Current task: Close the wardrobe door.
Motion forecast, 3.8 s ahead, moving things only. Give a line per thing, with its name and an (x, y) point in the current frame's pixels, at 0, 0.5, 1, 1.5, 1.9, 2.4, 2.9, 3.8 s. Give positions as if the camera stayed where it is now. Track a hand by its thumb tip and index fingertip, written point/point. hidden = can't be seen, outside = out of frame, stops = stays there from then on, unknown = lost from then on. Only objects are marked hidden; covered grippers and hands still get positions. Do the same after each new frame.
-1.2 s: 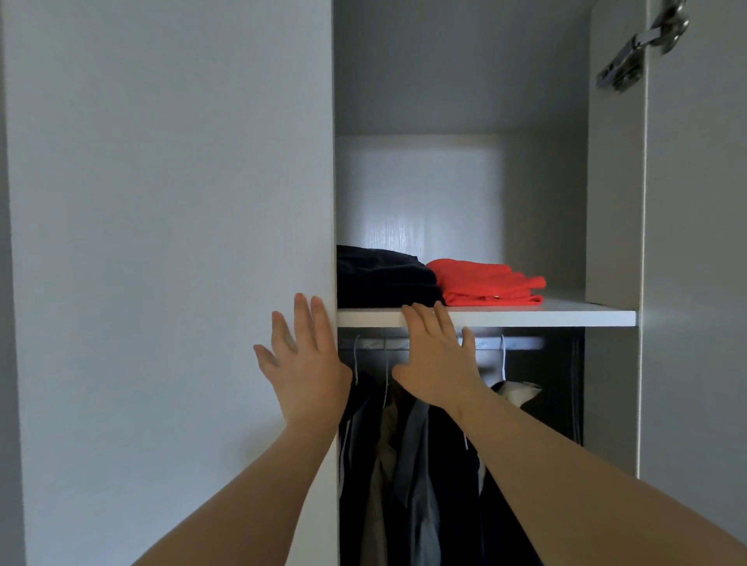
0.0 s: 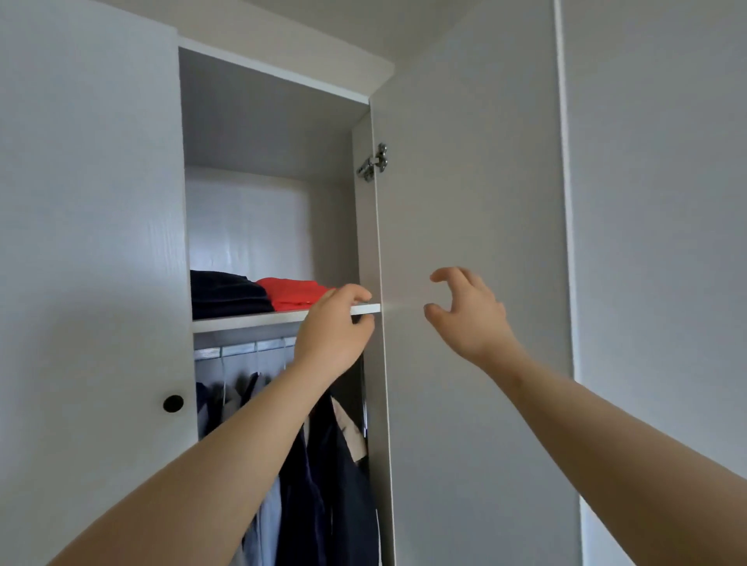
white wardrobe door: (479, 280) (499, 297) (489, 318) (380, 322) (331, 314) (308, 319) (301, 321) (300, 328)
left hand: (365, 312)/(371, 293) (499, 323)/(501, 306) (419, 338)/(426, 318) (290, 371)/(284, 336) (191, 393)/(159, 342) (192, 408)/(151, 353) (215, 406)/(154, 354) (202, 418)/(164, 357)
right hand: (429, 299)/(430, 270) (580, 300)/(576, 283) (514, 305)/(497, 298) (370, 390)/(339, 383) (277, 420)/(268, 410) (244, 399)/(238, 408) (238, 391)/(226, 395) (240, 391)/(227, 389)

